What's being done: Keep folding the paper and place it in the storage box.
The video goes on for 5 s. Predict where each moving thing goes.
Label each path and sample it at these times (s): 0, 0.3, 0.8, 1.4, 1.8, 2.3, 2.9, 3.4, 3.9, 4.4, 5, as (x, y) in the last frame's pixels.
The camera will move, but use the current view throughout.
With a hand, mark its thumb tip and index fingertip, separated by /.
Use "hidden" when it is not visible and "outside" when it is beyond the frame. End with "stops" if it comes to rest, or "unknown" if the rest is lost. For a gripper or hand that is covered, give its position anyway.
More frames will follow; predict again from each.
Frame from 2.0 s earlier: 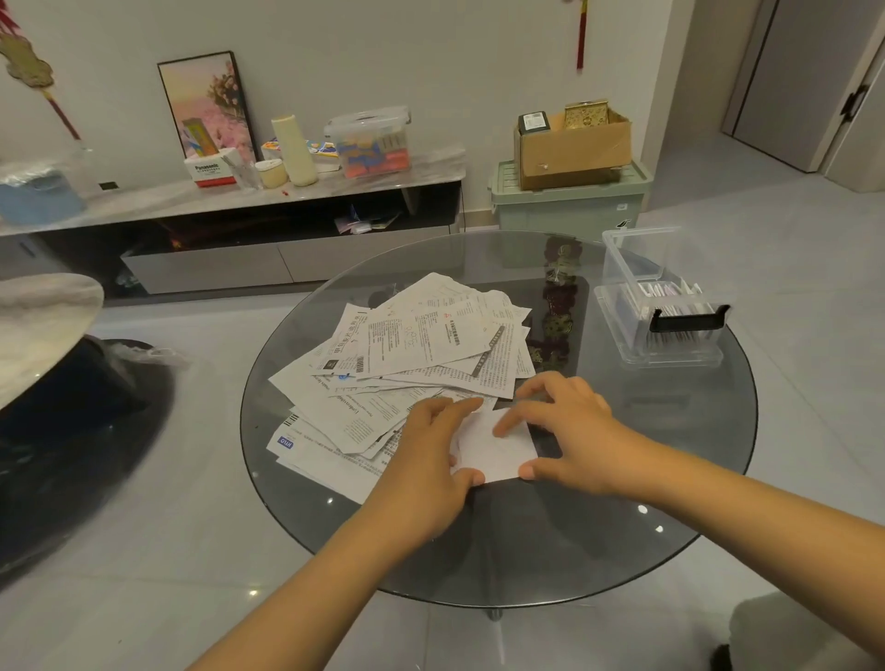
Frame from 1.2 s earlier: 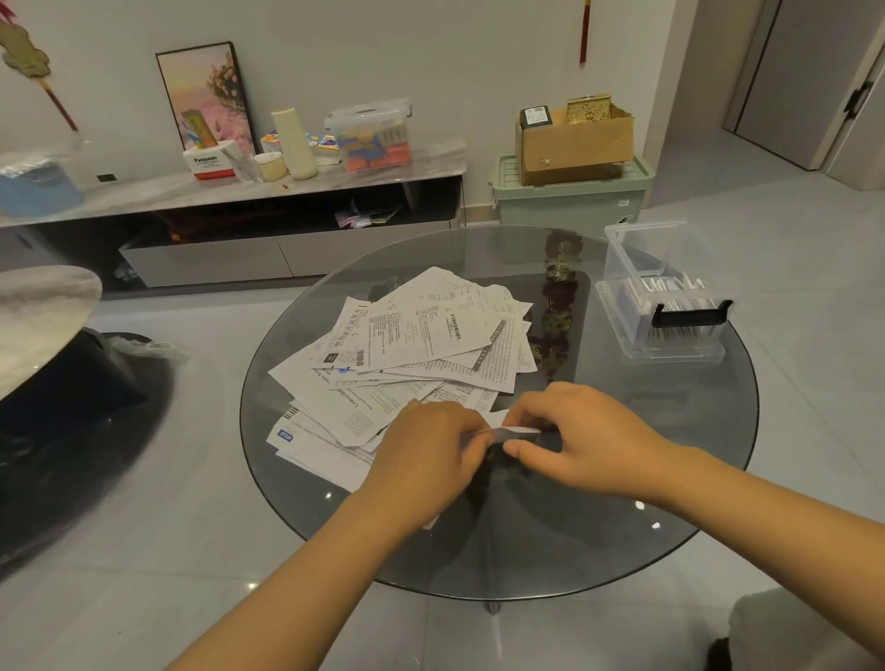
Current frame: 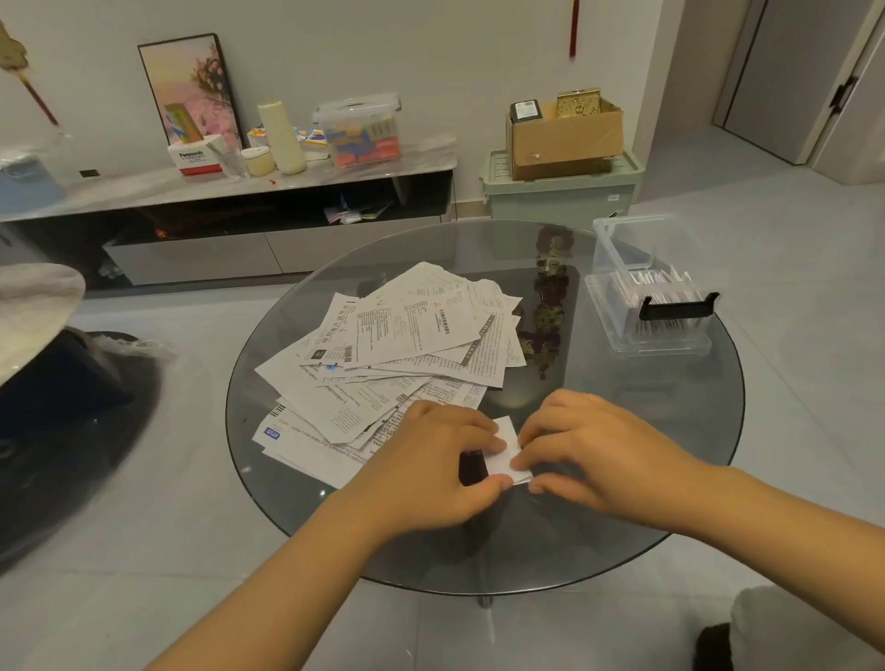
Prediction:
small white folded paper: (506, 454) (503, 455) (500, 438) (534, 434) (564, 422) (600, 407) (610, 389) (606, 388) (618, 385) (630, 383) (630, 383)
printed leaflet with red logo: (412, 327) (412, 327) (412, 327) (412, 327) (412, 327) (412, 327) (412, 327) (412, 327) (407, 319) (505, 413) (475, 431)
left hand: (517, 476)/(517, 437) (519, 492)/(518, 434) (495, 432)/(504, 412) (525, 436)/(533, 441) (580, 454)/(584, 445) (584, 416)/(599, 413) (592, 420)/(590, 434) (496, 351)/(494, 324) (457, 324)/(455, 349) (473, 417)/(486, 428) (467, 458)/(442, 366)
right hand: (527, 493)/(520, 483) (527, 472)/(536, 481) (526, 428)/(507, 425) (566, 452)/(562, 468) (610, 447)/(591, 454) (652, 435)/(637, 434) (632, 400)/(623, 400) (620, 380)/(603, 377) (570, 390)/(555, 375) (528, 416)/(530, 418) (488, 447)/(494, 354)

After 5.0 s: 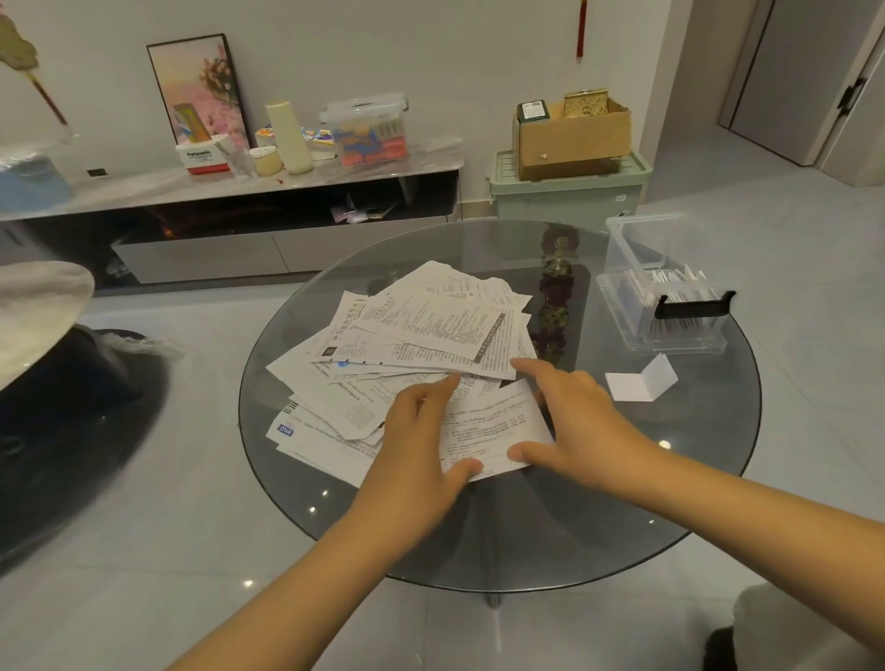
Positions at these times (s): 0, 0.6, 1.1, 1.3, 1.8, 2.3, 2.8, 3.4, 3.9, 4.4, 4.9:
printed leaflet with red logo: (491, 429) (494, 440) (495, 431) (496, 432) (495, 432) (503, 452) (509, 454) (512, 438) (513, 431) (527, 439) (611, 377)
left hand: (483, 455)/(457, 363) (486, 470)/(492, 437) (485, 455)/(484, 454) (514, 468)/(488, 455) (475, 441)/(477, 402) (491, 477)/(495, 452) (497, 487)/(502, 484) (518, 459)/(511, 428) (506, 447)/(498, 383) (518, 423)/(516, 414) (590, 388)/(583, 352)
right hand: (502, 445)/(508, 352) (517, 468)/(499, 438) (518, 466)/(527, 466) (520, 433)/(533, 448) (502, 437)/(492, 393) (553, 450)/(527, 443) (505, 524)/(497, 470) (515, 446)/(519, 425) (509, 440)/(507, 368) (521, 448)/(528, 405) (618, 360)/(606, 349)

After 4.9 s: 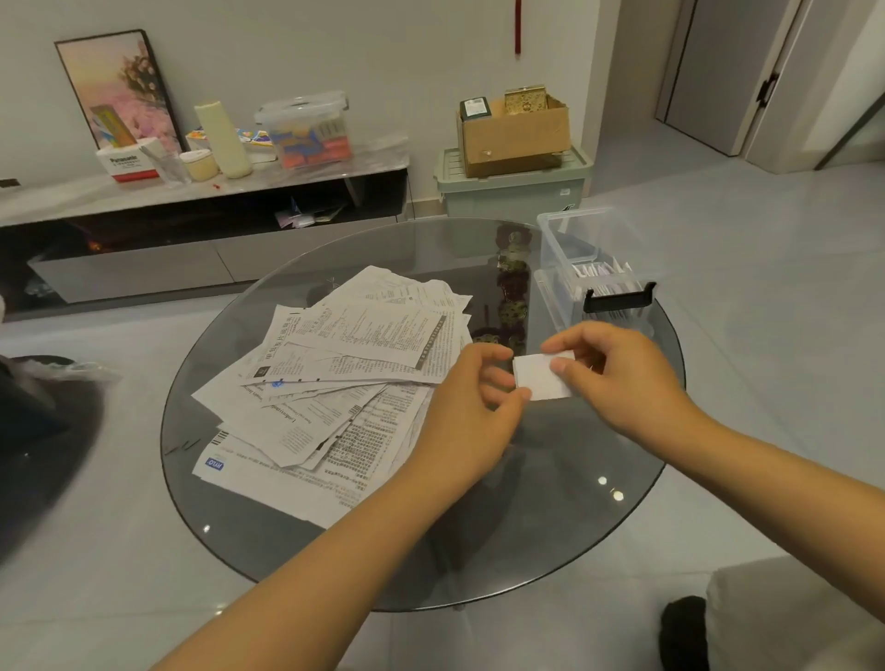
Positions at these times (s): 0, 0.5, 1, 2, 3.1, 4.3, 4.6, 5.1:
printed leaflet with red logo: (542, 375) (582, 380) stops
small printed leaflet: (362, 331) (362, 331) (362, 331) (402, 346) (432, 411) (451, 431) (452, 431) (461, 442)
left hand: (524, 387)/(515, 352) (574, 417)/(582, 387) (573, 404)/(578, 352) (403, 351)/(412, 349) (423, 438)/(380, 358) (447, 433)/(445, 452) (444, 442)/(436, 412) (429, 440)/(439, 448)
right hand: (551, 356)/(538, 347) (587, 375)/(578, 371) (605, 381)/(582, 365) (491, 382)/(473, 353) (455, 427)/(463, 355) (463, 420)/(475, 422) (454, 433)/(446, 386) (470, 443)/(451, 410)

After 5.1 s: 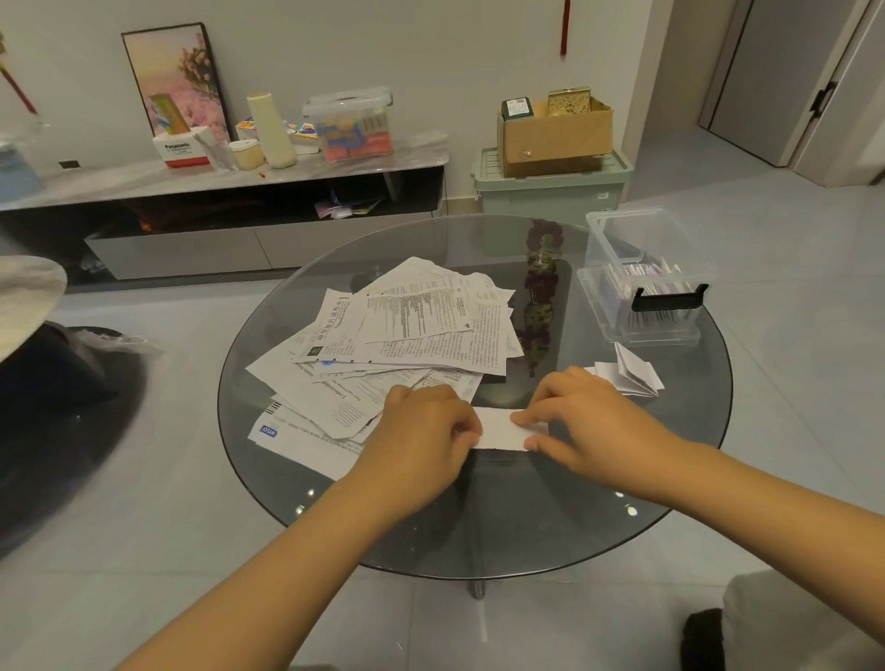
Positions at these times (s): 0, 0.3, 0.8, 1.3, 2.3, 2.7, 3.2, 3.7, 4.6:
small white folded paper: (603, 374) (603, 374) (603, 374) (603, 374) (603, 374) (603, 374) (603, 374) (630, 400) (615, 354)
printed leaflet with red logo: (636, 371) (636, 371) (636, 371) (636, 371) (636, 371) (636, 371) (630, 379) (624, 385) (617, 350)
small printed leaflet: (503, 429) (517, 445) (515, 437) (497, 421) (550, 392) (633, 352) (622, 376) (617, 383) (610, 353)
left hand: (471, 424)/(481, 433) (508, 461)/(515, 433) (546, 488)/(519, 451) (503, 435)/(507, 402) (532, 382)/(544, 350) (601, 388)/(606, 333) (627, 400)/(620, 392) (619, 394)/(612, 338) (598, 364)/(600, 324)
right hand: (512, 430)/(494, 398) (535, 463)/(503, 437) (524, 448)/(505, 437) (500, 433)/(486, 393) (556, 375)/(557, 370) (649, 328)/(636, 322) (620, 375)/(609, 344) (618, 395)/(630, 370) (602, 364)/(615, 321)

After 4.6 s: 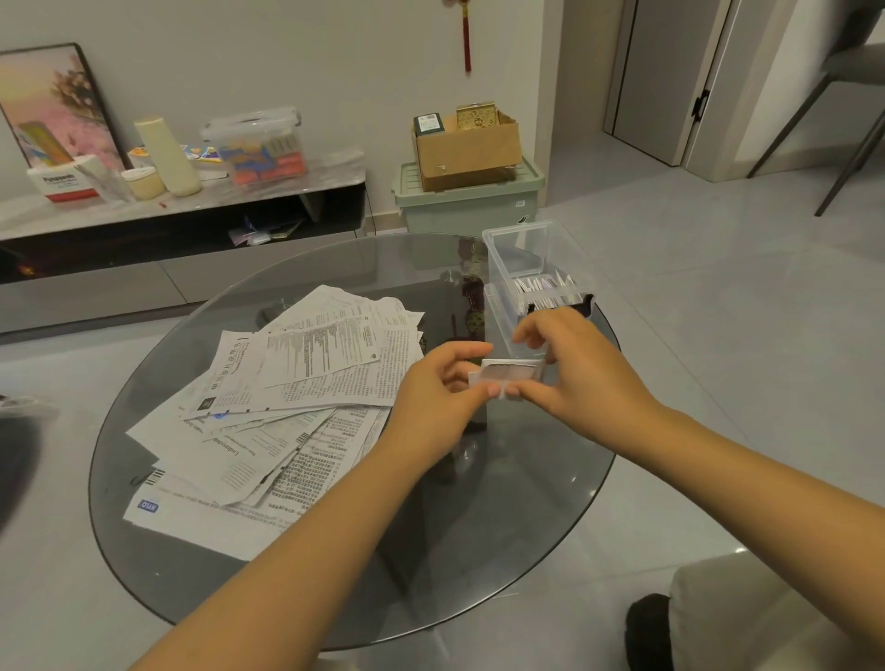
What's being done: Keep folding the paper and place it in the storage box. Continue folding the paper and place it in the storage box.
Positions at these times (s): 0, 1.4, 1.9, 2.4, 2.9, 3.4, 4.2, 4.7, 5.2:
small white folded paper: (506, 375) (515, 264) (570, 233) (576, 244) hidden hidden hidden hidden hidden
printed leaflet with red logo: (506, 372) (515, 262) (570, 232) (576, 243) hidden hidden hidden hidden hidden
small printed leaflet: (506, 372) (514, 271) (571, 242) (578, 253) (573, 280) hidden hidden hidden hidden
small thin leaflet with dense text: (322, 347) (322, 347) (322, 347) (322, 347) (322, 347) (322, 347) (322, 347) (316, 349) (385, 375)
large printed sheet with black logo: (318, 386) (318, 386) (318, 386) (318, 386) (318, 386) (318, 386) (318, 386) (285, 383) (334, 377)
left hand: (497, 385)/(495, 345) (507, 278)/(506, 226) (579, 288)/(584, 288) (589, 284)/(568, 304) (579, 288)/(561, 309) (598, 290)/(594, 298) (474, 328)/(479, 300) (389, 399)/(360, 348) (391, 418)/(412, 407)
right hand: (500, 384)/(507, 340) (543, 267)/(537, 268) (590, 245)/(584, 252) (592, 250)/(585, 242) (587, 270)/(587, 285) (611, 264)/(585, 270) (509, 276)/(478, 276) (430, 342)/(409, 343) (418, 375)/(405, 360)

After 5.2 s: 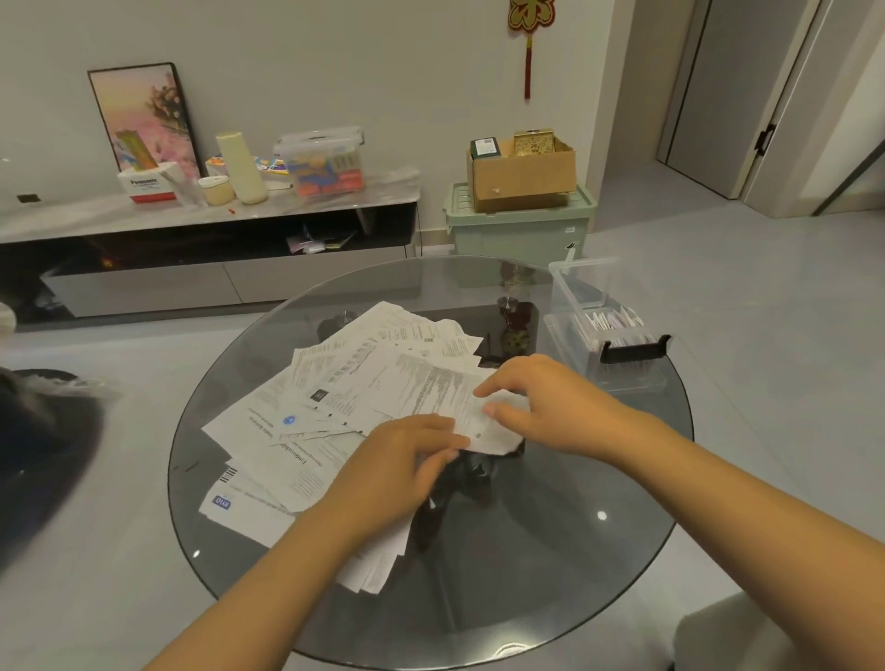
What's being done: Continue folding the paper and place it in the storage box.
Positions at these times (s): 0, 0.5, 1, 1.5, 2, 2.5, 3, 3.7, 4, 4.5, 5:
small thin leaflet with dense text: (445, 398) (465, 463) (470, 468) (484, 461) (493, 474) (492, 494) (483, 479) (466, 452) (471, 469) (467, 452) (477, 442)
large printed sheet with black logo: (401, 397) (440, 441) (439, 433) (439, 433) (458, 443) (463, 431) stops
left hand: (453, 443)/(473, 434) (440, 498)/(458, 495) (474, 500)/(464, 454) (461, 458)/(451, 442) (478, 500)/(480, 471) (490, 505)/(481, 473) (497, 490)/(477, 489) (460, 461)/(456, 429) (468, 471)/(469, 452) (466, 468)/(476, 425) (473, 456)/(479, 442)
right hand: (483, 403)/(468, 386) (494, 485)/(462, 446) (484, 457)/(477, 460) (478, 448)/(476, 397) (505, 462)/(481, 437) (508, 513)/(485, 479) (495, 460)/(490, 465) (474, 457)/(468, 432) (467, 489)/(465, 460) (483, 437)/(474, 440) (475, 443)/(469, 412)

